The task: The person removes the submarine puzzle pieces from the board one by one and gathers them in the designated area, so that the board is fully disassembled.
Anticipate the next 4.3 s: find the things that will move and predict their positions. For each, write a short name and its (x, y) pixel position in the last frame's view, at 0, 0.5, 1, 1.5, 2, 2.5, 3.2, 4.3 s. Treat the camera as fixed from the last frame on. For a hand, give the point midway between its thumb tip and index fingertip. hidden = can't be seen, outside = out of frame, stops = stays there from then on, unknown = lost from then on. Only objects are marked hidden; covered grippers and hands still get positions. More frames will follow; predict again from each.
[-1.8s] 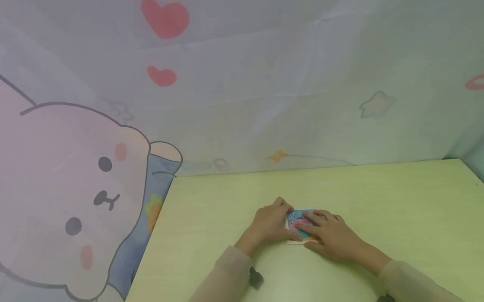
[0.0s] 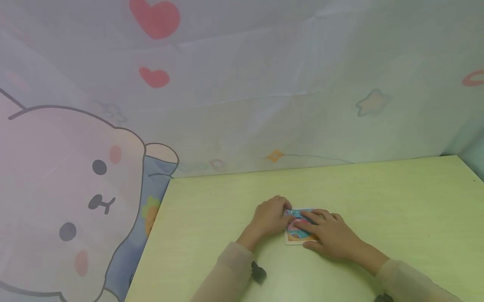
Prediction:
blue corner puzzle piece with purple mark: (289, 213) (287, 214) (256, 214) (233, 214) stops
left hand: (287, 209) (283, 205) (253, 204) (233, 205) (232, 204) (234, 196) (274, 202) (291, 212)

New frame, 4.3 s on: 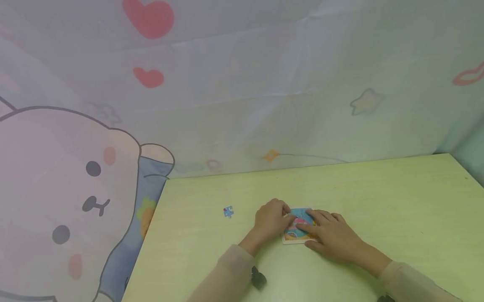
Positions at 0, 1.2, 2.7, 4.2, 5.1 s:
blue edge puzzle piece with dark spot: (296, 213) (285, 209) (241, 208) stops
left hand: (287, 212) (276, 204) (235, 205) (292, 210) (298, 210)
right hand: (295, 228) (296, 229) (296, 232) (300, 237) (300, 239)

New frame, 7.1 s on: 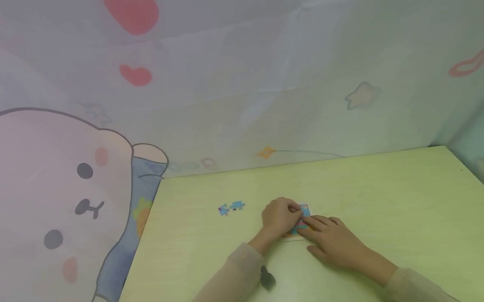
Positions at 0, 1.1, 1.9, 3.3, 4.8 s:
blue corner puzzle piece with pink spot: (305, 209) (305, 208) (303, 206) (252, 200) (251, 202)
left hand: (296, 208) (296, 208) (298, 202) (248, 192) (276, 212)

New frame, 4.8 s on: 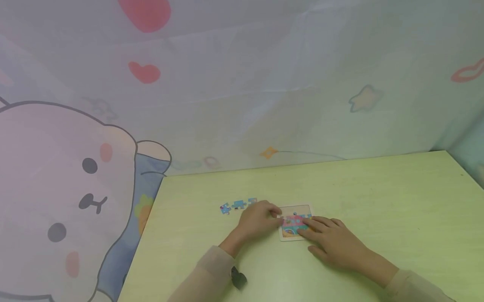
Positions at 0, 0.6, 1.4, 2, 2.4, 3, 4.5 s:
pink and blue edge puzzle piece: (287, 221) (286, 221) (286, 219) (286, 218) (263, 217) (225, 222) hidden
left hand: (278, 212) (281, 218) (281, 216) (277, 210) (255, 210) (221, 215) (260, 212)

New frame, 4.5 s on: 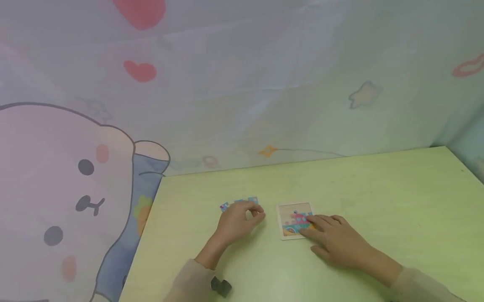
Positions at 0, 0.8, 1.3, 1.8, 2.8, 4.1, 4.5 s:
pink submarine body puzzle piece: (297, 218) (297, 218) (298, 218) (299, 217) (299, 218) (259, 218) (239, 220)
left hand: (260, 211) (288, 211) (290, 213) (290, 213) (290, 212) (256, 210) (238, 213)

